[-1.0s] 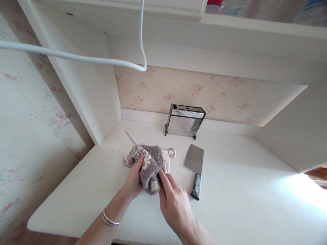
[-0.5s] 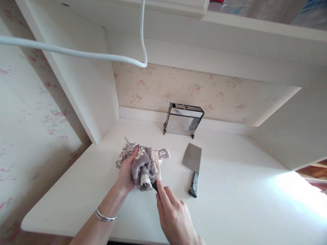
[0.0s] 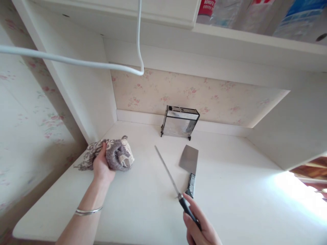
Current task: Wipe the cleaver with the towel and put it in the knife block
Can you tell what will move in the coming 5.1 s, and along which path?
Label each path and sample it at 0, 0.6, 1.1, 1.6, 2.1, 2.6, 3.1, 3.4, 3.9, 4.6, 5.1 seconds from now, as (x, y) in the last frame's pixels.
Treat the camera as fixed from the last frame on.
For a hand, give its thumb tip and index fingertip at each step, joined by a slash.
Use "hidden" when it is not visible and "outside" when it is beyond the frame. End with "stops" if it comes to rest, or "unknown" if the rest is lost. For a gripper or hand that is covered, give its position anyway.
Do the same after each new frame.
gray patterned towel: (113, 154) (128, 163) (145, 170) (167, 180) (240, 174) (229, 183) stops
black-handled honing steel: (159, 175) (169, 167) (165, 171) stops
steel cleaver: (190, 167) (190, 167) (190, 167) (190, 167) (190, 167) (190, 167) (191, 166) (194, 166) (225, 131) (214, 96) (202, 100)
left hand: (108, 144)/(113, 141) (116, 150)/(125, 146) unknown

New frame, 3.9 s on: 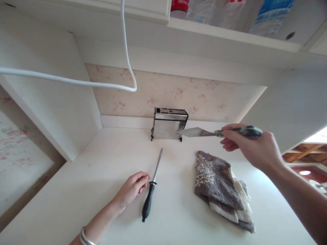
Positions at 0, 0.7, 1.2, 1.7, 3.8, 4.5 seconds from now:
black-handled honing steel: (153, 183) (153, 183) (153, 183) (153, 179) hidden (173, 109)
steel cleaver: (212, 133) (198, 95) (188, 100) (183, 109) (199, 109) (199, 109)
left hand: (149, 177)/(151, 181) (149, 177)/(151, 181) (149, 178)/(153, 180) (140, 197)/(160, 195) unknown
right hand: (223, 130)/(222, 129) (216, 81)/(213, 90) (195, 85)/(199, 92) (181, 106)/(184, 110) (186, 155)/(182, 155) (186, 154)/(183, 154)

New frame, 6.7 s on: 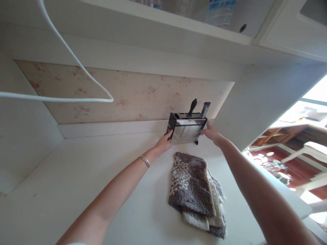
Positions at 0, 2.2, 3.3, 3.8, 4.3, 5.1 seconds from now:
metal knife block: (186, 129) (181, 133) stops
left hand: (174, 146)/(172, 131) (122, 201)/(124, 203) (120, 204)/(127, 198) (119, 205)/(127, 199) (119, 204)/(126, 199) (118, 207)/(126, 200)
right hand: (201, 131)/(201, 120) (122, 240)/(114, 230) (113, 201)/(110, 206) (114, 200)/(111, 208) stops

